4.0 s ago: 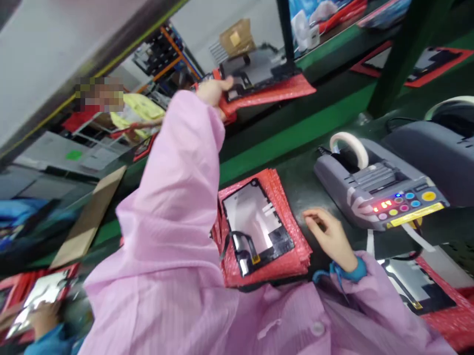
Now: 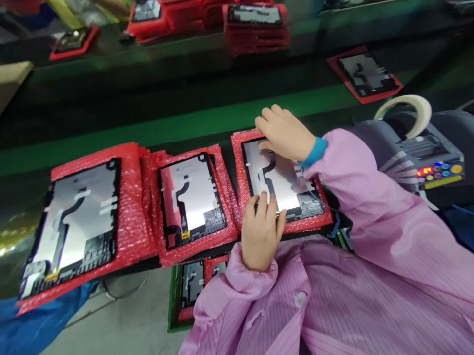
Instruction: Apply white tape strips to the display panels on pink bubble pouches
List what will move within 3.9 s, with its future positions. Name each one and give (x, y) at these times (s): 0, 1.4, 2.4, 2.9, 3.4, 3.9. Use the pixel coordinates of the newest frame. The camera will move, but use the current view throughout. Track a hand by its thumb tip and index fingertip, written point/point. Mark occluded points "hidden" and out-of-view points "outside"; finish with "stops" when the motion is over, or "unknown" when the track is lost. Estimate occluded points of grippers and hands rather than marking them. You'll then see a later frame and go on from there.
white tape strip: hidden hidden (435, 168) (273, 155) stops
left hand: (282, 211)/(275, 197) (281, 198)/(266, 181) (278, 192)/(268, 176) (282, 181)/(271, 164) (281, 180)/(275, 168) (247, 180)/(241, 173)
right hand: (246, 146)/(256, 135) (436, 220)/(429, 215) (448, 167)/(445, 175) (273, 151)/(276, 158) (271, 154)/(275, 160) (305, 172)/(304, 169)

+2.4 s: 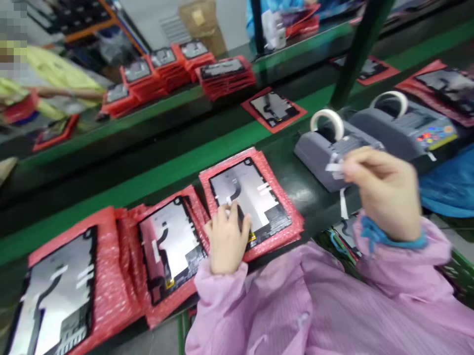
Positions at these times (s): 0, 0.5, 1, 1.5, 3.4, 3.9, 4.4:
display panel on pink bubble pouch: (248, 202) (248, 202) (248, 202) (249, 202) hidden hidden (175, 243)
display panel on pink bubble pouch: (273, 107) (273, 107) (273, 107) (273, 107) hidden (224, 130) hidden
white tape strip: (335, 168) (246, 181) (246, 184) (162, 225) stops
left hand: (246, 214)/(236, 201) (248, 203)/(237, 190) (247, 203)/(242, 192) (216, 211)/(213, 205) unknown
right hand: (342, 165)/(344, 171) (235, 178)/(240, 183) (235, 181)/(241, 185) (266, 189)/(267, 186) (290, 179)/(286, 183) (289, 179)/(285, 184) (290, 177)/(288, 178)

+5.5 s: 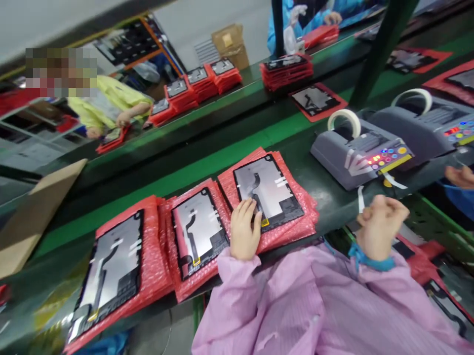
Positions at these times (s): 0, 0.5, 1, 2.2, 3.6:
white tape strip: hidden (363, 179) (246, 193) (252, 191) (252, 191)
left hand: (257, 211)/(257, 200) (265, 215)/(260, 201) (263, 215)/(258, 201) (268, 210)/(258, 195) (269, 194)/(258, 183)
right hand: (371, 189)/(375, 195) (361, 171)/(365, 178) (247, 189)/(250, 189) unknown

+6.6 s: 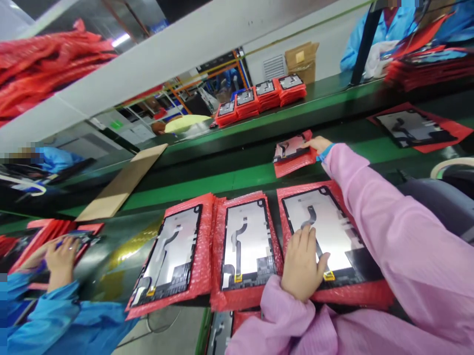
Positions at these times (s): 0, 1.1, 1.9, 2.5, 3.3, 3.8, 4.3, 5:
display panel on pink bubble pouch: (292, 149) (326, 228) stops
white tape strip: hidden outside (304, 225) (305, 226) (304, 222) stops
white tape strip: hidden hidden hidden hidden hidden (370, 225) (310, 206) (313, 205)
left hand: (327, 253)/(315, 229) (327, 262)/(320, 242) (327, 261)/(317, 240) (326, 259)/(319, 238) (332, 254)/(326, 250) (326, 240)/(323, 222) (328, 236)/(319, 216) (304, 229)/(295, 215)
right hand: (296, 142)/(299, 145) outside (299, 227)/(304, 219) (301, 221)/(301, 209) unknown

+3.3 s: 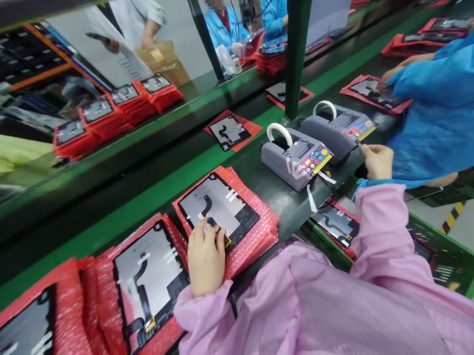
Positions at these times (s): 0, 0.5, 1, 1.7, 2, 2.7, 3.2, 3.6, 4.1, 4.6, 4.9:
display panel on pink bubble pouch: (218, 210) (218, 210) (218, 210) (218, 212) (218, 212) (177, 239) (141, 282) (138, 279) stops
display panel on pink bubble pouch: (230, 130) (230, 130) (230, 130) (230, 130) (230, 130) (230, 130) (230, 130) (186, 157) (171, 162) (180, 183) (203, 232)
white tape strip: (201, 217) (201, 217) (201, 217) (201, 217) (200, 219) (156, 237) hidden hidden hidden hidden (118, 288)
white tape strip: hidden (199, 198) (195, 202) (197, 200) (201, 200) (171, 213) (127, 265) (131, 257) stops
left hand: (223, 232)/(223, 230) (220, 222)/(216, 208) (221, 217)/(212, 205) (196, 226)/(187, 217) (192, 235)/(196, 230) (142, 264)/(133, 249) (133, 304)/(118, 296) (133, 300)/(115, 295) (129, 303)/(120, 296) (89, 276)/(144, 236) (167, 249)/(182, 238)

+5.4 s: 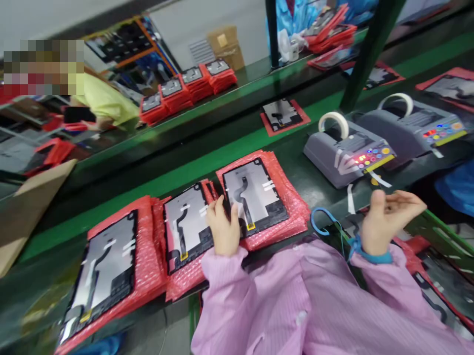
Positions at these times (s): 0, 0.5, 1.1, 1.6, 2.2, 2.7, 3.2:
white tape strip: hidden (329, 177) (232, 198) (236, 198) hidden hidden hidden
white tape strip: hidden hidden hidden hidden (435, 150) (252, 173) (244, 181)
left hand: (235, 205)/(224, 195) (252, 217)/(245, 206) (251, 216)/(247, 204) (251, 217)/(250, 212) (256, 202)/(245, 191) (256, 197)/(246, 185) (256, 197)/(247, 184)
right hand: (374, 189)/(390, 190) (334, 166)/(336, 172) (234, 195)/(239, 194) (235, 170)/(239, 164) (442, 145)/(443, 156) (254, 172)/(258, 176) (246, 177)/(250, 183)

